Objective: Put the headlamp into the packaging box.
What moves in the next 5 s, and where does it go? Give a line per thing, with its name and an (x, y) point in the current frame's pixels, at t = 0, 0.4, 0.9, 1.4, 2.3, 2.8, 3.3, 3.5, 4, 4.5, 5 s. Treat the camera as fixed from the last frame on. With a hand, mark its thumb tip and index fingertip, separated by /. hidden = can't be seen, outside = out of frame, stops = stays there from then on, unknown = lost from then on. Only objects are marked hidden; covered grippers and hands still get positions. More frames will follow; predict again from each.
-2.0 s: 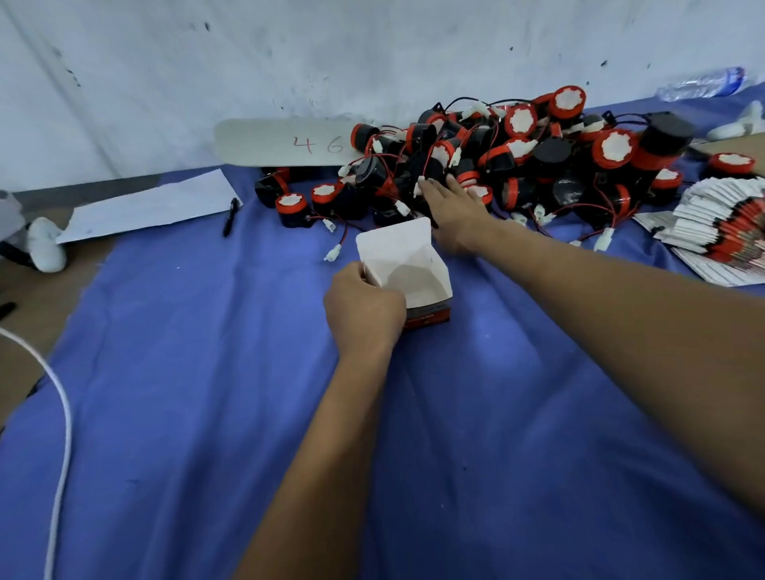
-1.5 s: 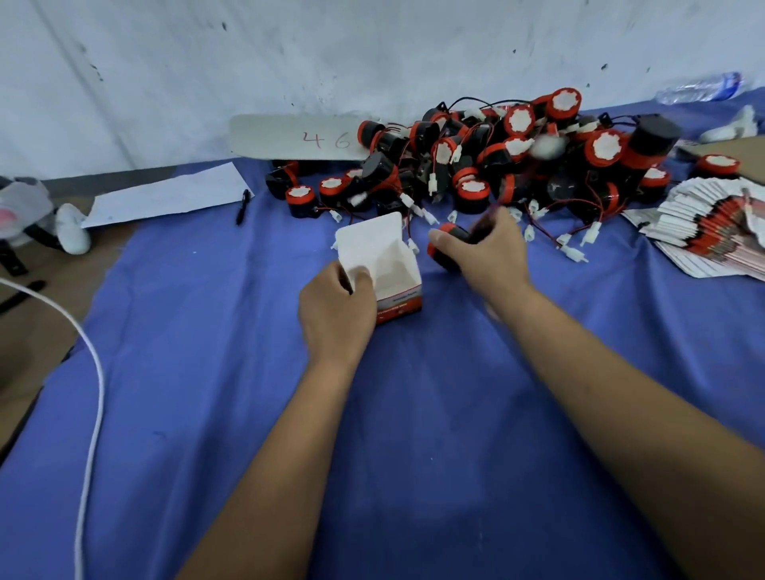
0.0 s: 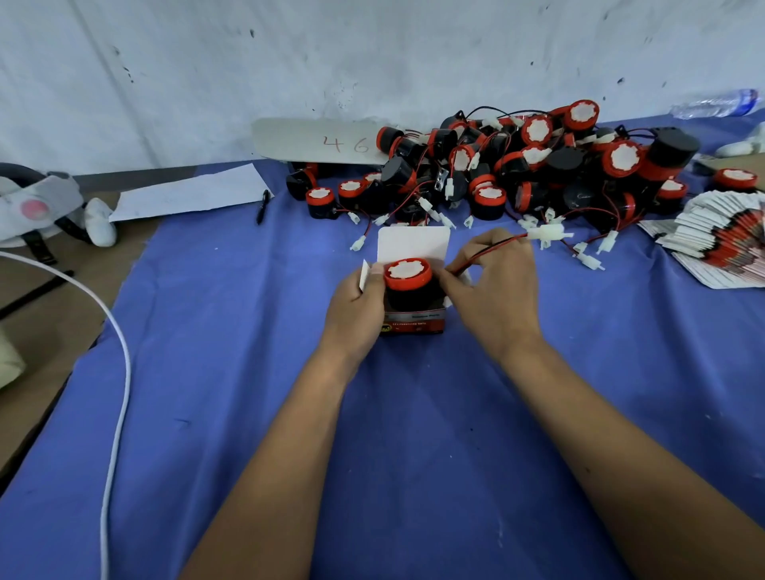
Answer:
red packaging box with white flaps: (414, 309) (418, 309) (412, 308) (415, 305) (421, 306) (423, 306) (428, 305) (425, 305) (423, 297) (419, 293) (430, 302)
red and black headlamp: (409, 282) (413, 290) (412, 288) (412, 291) (421, 291) (422, 291) (428, 288) (425, 290) hidden hidden hidden
left hand: (375, 262)/(403, 274) (396, 263)/(410, 281) (385, 254)/(397, 289) (388, 282)/(400, 283) (404, 294)/(413, 282) (404, 285)/(413, 276) (408, 283)/(414, 274) (411, 285)/(419, 271) (418, 277)/(423, 281) (412, 281)/(421, 285) (422, 289)/(433, 280)
right hand: (433, 265)/(445, 278) (437, 272)/(445, 286) (407, 294)/(417, 277) (417, 287)/(422, 292) (424, 279)/(431, 273) (441, 274)/(448, 265) (447, 252)/(440, 244) (442, 278)/(425, 273) (433, 273)/(423, 271) (419, 266)/(416, 293) (423, 274)/(412, 274)

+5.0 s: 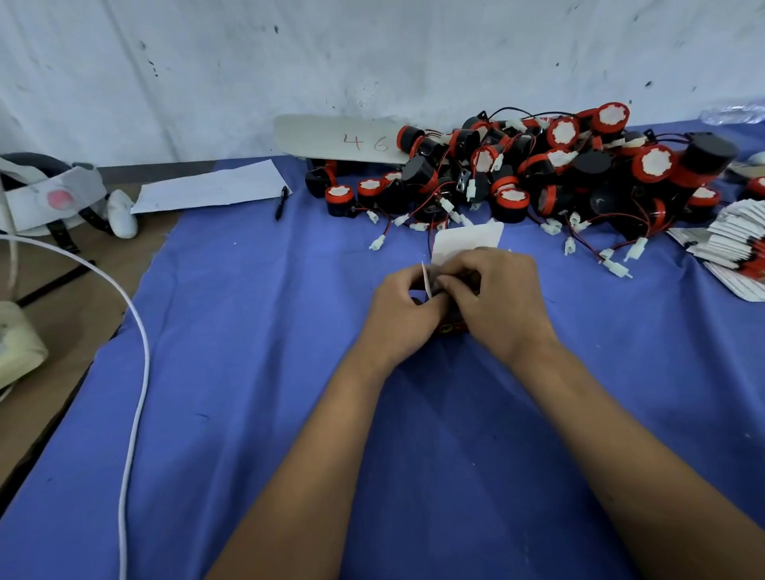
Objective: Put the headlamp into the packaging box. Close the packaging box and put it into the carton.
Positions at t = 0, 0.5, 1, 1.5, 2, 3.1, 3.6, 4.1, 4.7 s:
left hand: (445, 291)/(456, 283) (458, 322)/(457, 291) (443, 312)/(419, 259) (426, 273)/(416, 254) (425, 280)/(434, 277) (440, 317)/(429, 272) (447, 330)/(423, 258) (450, 332)/(430, 262) (453, 328)/(436, 274)
right hand: (446, 276)/(435, 276) (450, 294)/(443, 306) (453, 285)/(451, 283) (463, 274)/(458, 274) (466, 282)/(465, 261) (449, 305)/(446, 276) (434, 320)/(434, 284) (441, 285)/(439, 283) (441, 305)/(425, 277)

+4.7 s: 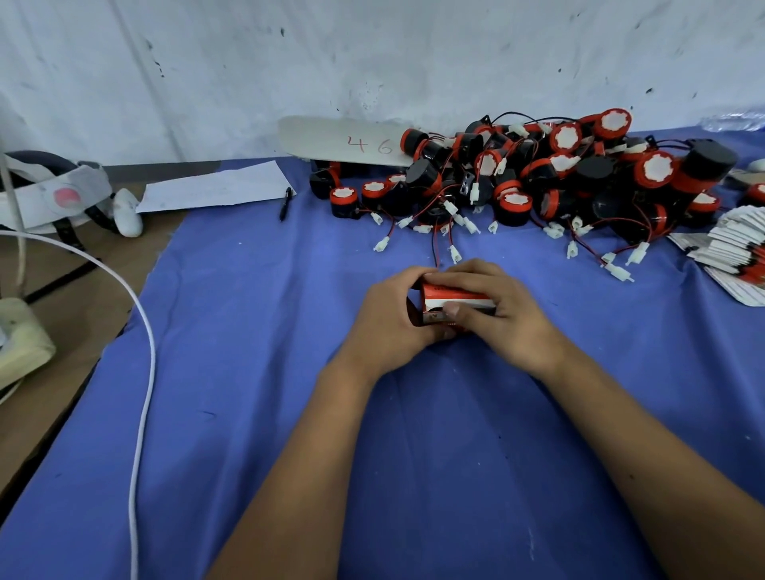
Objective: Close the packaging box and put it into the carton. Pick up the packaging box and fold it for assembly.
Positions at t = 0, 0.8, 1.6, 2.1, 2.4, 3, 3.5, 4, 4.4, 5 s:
red packaging box with white flaps: hidden hidden hidden hidden hidden outside outside outside outside (722, 217)
left hand: (458, 329)/(442, 275) (430, 298)/(434, 282) (436, 312)/(433, 293) (439, 311)/(436, 305) (436, 309)/(435, 304) (436, 310)/(445, 281) outside outside outside (712, 194)/outside
right hand: (447, 306)/(431, 279) (470, 299)/(457, 286) (475, 304)/(451, 287) (476, 311)/(470, 301) (459, 307)/(462, 296) (451, 309)/(461, 302) unknown

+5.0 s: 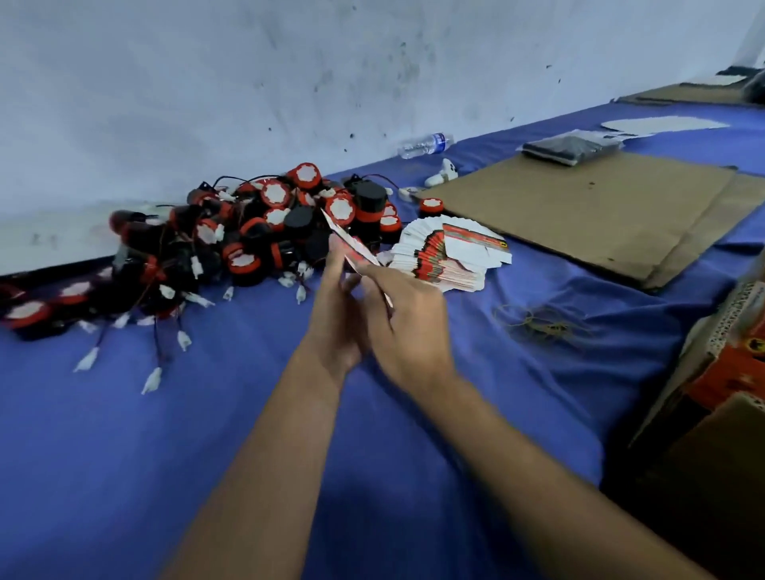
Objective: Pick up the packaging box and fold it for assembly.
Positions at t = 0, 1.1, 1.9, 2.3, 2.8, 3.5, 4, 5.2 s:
red packaging box with white flaps: (357, 254) (161, 360) (151, 382) (161, 383) (152, 366) (173, 379) (179, 379) (149, 389)
left hand: (339, 240)/(392, 260) (138, 377)/(88, 334) (103, 374)/(113, 341) (128, 379)/(104, 327) (72, 384)/(49, 342) (125, 379)/(138, 339) (130, 380)/(157, 345) (92, 405)/(95, 418)
right hand: (372, 278)/(358, 281) (161, 356)/(164, 338) (138, 387)/(110, 344) (157, 368)/(116, 349) (143, 366)/(139, 338) (147, 373)/(160, 357) (165, 381)/(164, 351) (172, 333)/(144, 347)

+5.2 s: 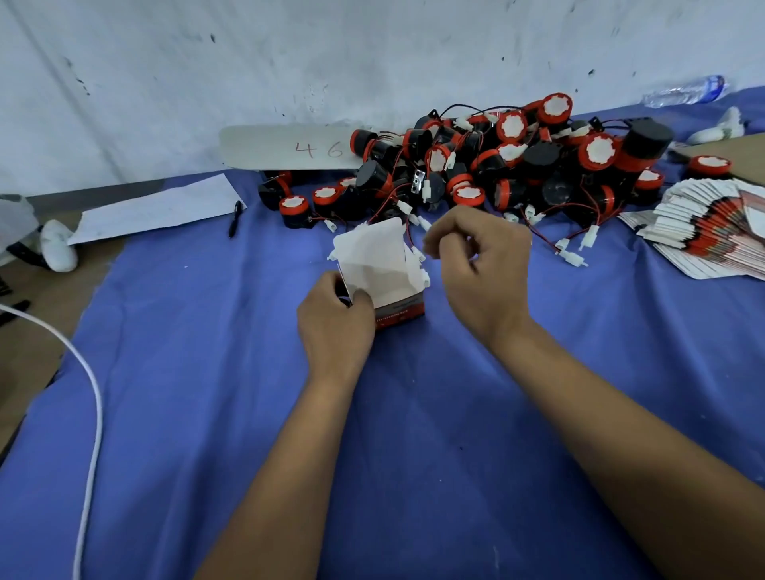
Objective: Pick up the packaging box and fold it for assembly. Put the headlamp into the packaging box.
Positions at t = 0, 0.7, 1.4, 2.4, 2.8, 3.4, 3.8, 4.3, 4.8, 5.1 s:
red packaging box with white flaps: (388, 291) (389, 296) (382, 307) (379, 304) (392, 298) (396, 302) (402, 300) (400, 304) (406, 299) (404, 298)
red and black headlamp: (467, 200) (442, 245) (374, 275) (376, 288) (386, 286) (387, 297) (388, 288) stops
left hand: (350, 289)/(353, 301) (349, 290)/(349, 306) (353, 291)/(352, 298) (357, 262)/(376, 287) (365, 271)/(357, 290) (378, 285)/(380, 292) (377, 282)/(387, 281) (373, 277)/(387, 295) (408, 308)/(391, 283) (406, 312)/(392, 286)
right hand: (453, 239)/(425, 247) (431, 242)/(457, 235) (377, 300)/(384, 244) (398, 281)/(383, 280) (432, 260)/(464, 270) (391, 270)/(401, 264) (403, 258)/(405, 262) (400, 266)/(399, 263) (396, 272)/(403, 266) (403, 259)/(408, 255)

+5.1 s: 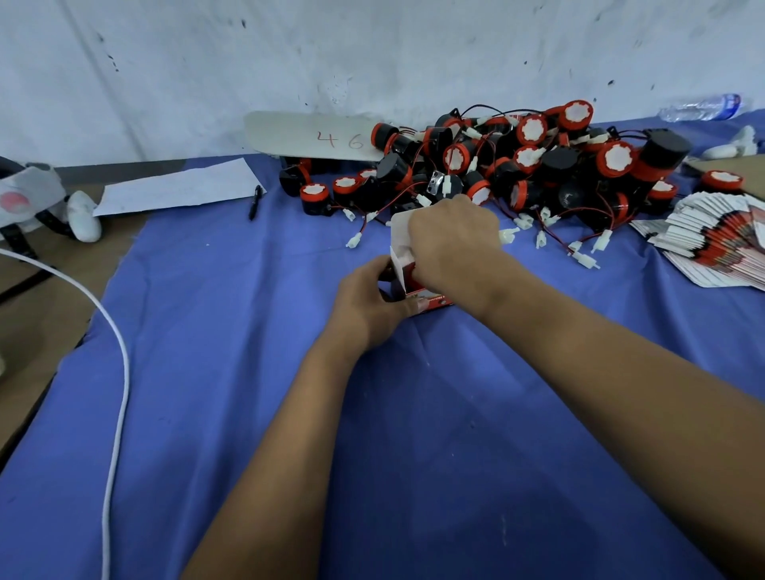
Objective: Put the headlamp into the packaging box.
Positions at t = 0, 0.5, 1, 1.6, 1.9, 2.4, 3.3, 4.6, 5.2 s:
red packaging box with white flaps: (422, 287) (439, 286) (439, 282) (435, 288) (435, 285) (431, 289) (417, 290) (422, 297) (424, 296)
red and black headlamp: (414, 276) (424, 274) (434, 271) (432, 276) (431, 271) (427, 277) hidden hidden hidden
left hand: (423, 300)/(411, 274) (414, 294)/(416, 260) (425, 291)/(413, 271) (432, 296)/(424, 273) (433, 294)/(419, 272) (423, 301)/(412, 272) (422, 302)/(417, 294) (418, 309)/(418, 279) (423, 309)/(391, 250)
right hand: (424, 249)/(431, 244) (439, 257)/(441, 263) (510, 225)/(495, 227) (459, 269)/(439, 272) (466, 245)/(463, 245) (439, 222)/(443, 228) (420, 252)/(417, 250) (398, 262)/(415, 268) (404, 264)/(417, 275)

